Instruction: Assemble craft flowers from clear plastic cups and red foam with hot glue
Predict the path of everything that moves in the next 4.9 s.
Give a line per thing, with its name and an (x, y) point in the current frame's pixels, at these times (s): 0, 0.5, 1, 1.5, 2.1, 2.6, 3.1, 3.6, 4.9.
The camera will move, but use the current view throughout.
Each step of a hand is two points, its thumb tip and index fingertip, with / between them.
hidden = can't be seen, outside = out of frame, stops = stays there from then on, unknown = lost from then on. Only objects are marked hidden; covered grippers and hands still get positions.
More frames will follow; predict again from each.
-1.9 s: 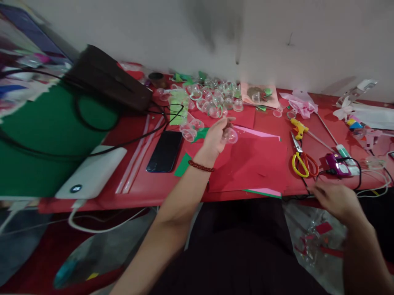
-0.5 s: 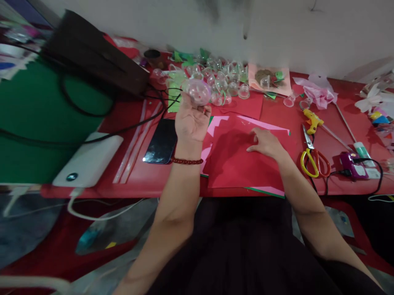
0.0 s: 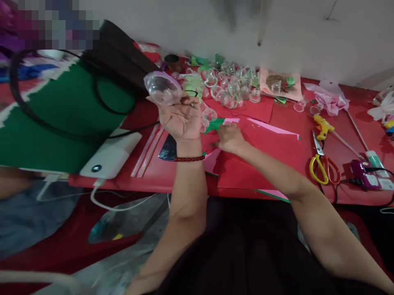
clear plastic cup: (163, 88) (158, 88) (245, 113) (259, 127) (252, 123) (251, 123) (252, 121) (253, 120) (251, 123)
yellow hot glue gun: (323, 126) (323, 126) (323, 126) (323, 126) (323, 126) (323, 126) (323, 125) (327, 111) (286, 124)
yellow-handled scissors: (318, 161) (318, 161) (318, 161) (318, 161) (320, 163) (306, 137) (287, 115) stops
red-handled scissors: (330, 167) (330, 167) (330, 167) (330, 167) (329, 164) (315, 138) (301, 132) stops
left hand: (156, 93)/(170, 90) (147, 88)/(163, 84) (242, 106)/(239, 113) (264, 135)/(262, 123) (257, 131)/(251, 115) (257, 131)/(251, 115) (257, 129)/(253, 111) (253, 120)/(253, 116) (246, 117)/(249, 117)
right hand: (207, 146)/(217, 136) (217, 132)/(218, 128) (271, 118)/(269, 124) (260, 131)/(259, 129) (318, 161)/(323, 160) (302, 144)/(303, 136) (318, 133)/(324, 134) (304, 122)/(305, 121) (277, 133)/(271, 137)

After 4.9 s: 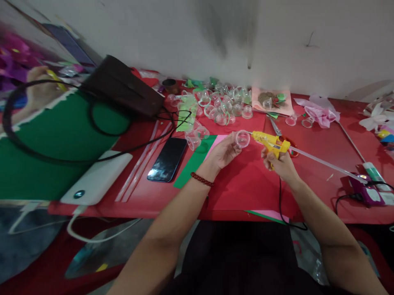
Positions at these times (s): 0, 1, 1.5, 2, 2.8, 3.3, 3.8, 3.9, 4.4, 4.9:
clear plastic cup: (243, 139) (245, 142) (245, 142) (243, 141) (239, 139) (237, 137) (237, 136) stops
yellow hot glue gun: (272, 143) (270, 145) (272, 143) (272, 144) (272, 144) (270, 144) (269, 145) (268, 146) (267, 146) (264, 149)
left hand: (238, 134)/(240, 134) (240, 138)/(241, 136) (238, 138)/(242, 135) (238, 136)/(240, 134) (233, 132)/(235, 134) (233, 134)/(232, 134) (232, 131)/(231, 133) (231, 131)/(231, 132) (228, 129)/(230, 132) (228, 129)/(227, 134)
right hand: (267, 150)/(262, 153) (265, 151)/(263, 157) (266, 150)/(266, 158) (264, 149)/(267, 161) (262, 149)/(267, 159) (261, 150)/(266, 159) (261, 151)/(266, 159) (259, 151)/(266, 159) (258, 152)/(266, 159) (254, 157)/(263, 162)

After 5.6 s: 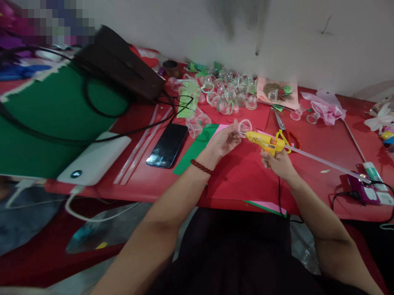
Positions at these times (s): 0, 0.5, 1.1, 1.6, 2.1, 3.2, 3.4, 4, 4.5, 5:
yellow hot glue gun: (268, 142) (272, 139) (272, 139) (270, 141) (269, 142) (275, 137) (272, 139) (274, 138) (272, 140) (269, 141)
right hand: (256, 150)/(263, 155) (261, 146)/(266, 152) (260, 147)/(266, 154) (258, 148)/(266, 154) (257, 150)/(264, 154) (264, 143)/(268, 153) (261, 145)/(267, 155) (264, 144)/(268, 155) (261, 146)/(267, 155) (258, 148)/(266, 158)

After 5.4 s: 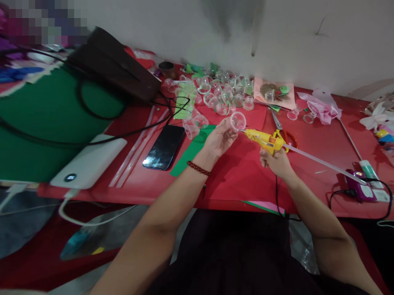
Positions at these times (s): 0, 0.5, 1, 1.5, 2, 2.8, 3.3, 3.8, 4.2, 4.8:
clear plastic cup: (238, 122) (238, 122) (237, 120) (238, 120) (238, 120) (239, 123) (239, 122) (238, 122) (242, 125) (247, 132)
yellow hot glue gun: (267, 141) (269, 138) (269, 139) (269, 140) (270, 138) (274, 136) (272, 138) (272, 137) (276, 136) (275, 137)
left hand: (234, 121)/(232, 117) (235, 119)/(232, 114) (235, 120)/(231, 112) (234, 120)/(230, 113) (234, 121)/(230, 112) (236, 121)/(234, 115) (235, 120)/(232, 114) (234, 121)/(232, 114) (237, 123)/(236, 121) (242, 129)/(240, 127)
right hand: (255, 148)/(263, 159) (258, 145)/(265, 153) (257, 145)/(264, 154) (257, 146)/(263, 154) (260, 144)/(265, 154) (264, 142)/(267, 154) (261, 143)/(265, 153) (262, 143)/(266, 154) (266, 141)/(268, 151) (266, 143)/(266, 153)

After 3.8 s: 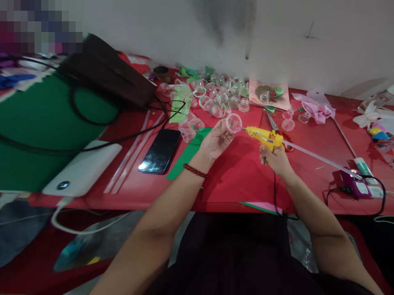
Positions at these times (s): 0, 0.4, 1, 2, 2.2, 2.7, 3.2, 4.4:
clear plastic cup: (234, 124) (237, 127) (243, 133) (243, 134) (243, 134) (237, 129) (231, 122) (224, 118)
yellow hot glue gun: (267, 138) (270, 136) (269, 137) (268, 139) (267, 140) (301, 130) (309, 145) (309, 146)
left hand: (230, 122)/(228, 116) (233, 125)/(231, 122) (238, 130)/(236, 128) (238, 132)/(238, 130) (239, 132)/(237, 131) (235, 127)/(229, 130) (228, 122)/(222, 126) (222, 114)/(216, 123)
right hand: (257, 144)/(262, 154) (261, 141)/(264, 151) (261, 143)/(263, 153) (257, 144)/(263, 153) (255, 145)/(262, 154) (286, 134)/(290, 140) (310, 148)/(311, 148) (256, 133)/(258, 138)

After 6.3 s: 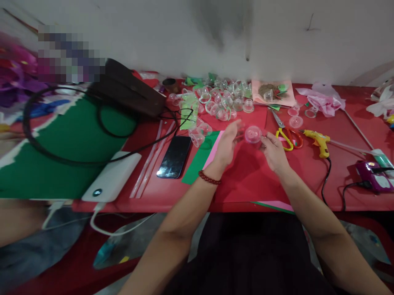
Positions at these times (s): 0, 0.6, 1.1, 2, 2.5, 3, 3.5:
clear plastic cup: (253, 134) (252, 136) (251, 135) (252, 136) (251, 139) (252, 144) (251, 139)
right hand: (257, 136)/(260, 140) (251, 139)/(254, 137) (250, 137)/(255, 133) (257, 137)/(261, 143) (258, 140)/(263, 143) (258, 139)/(261, 145) (257, 139)/(260, 143)

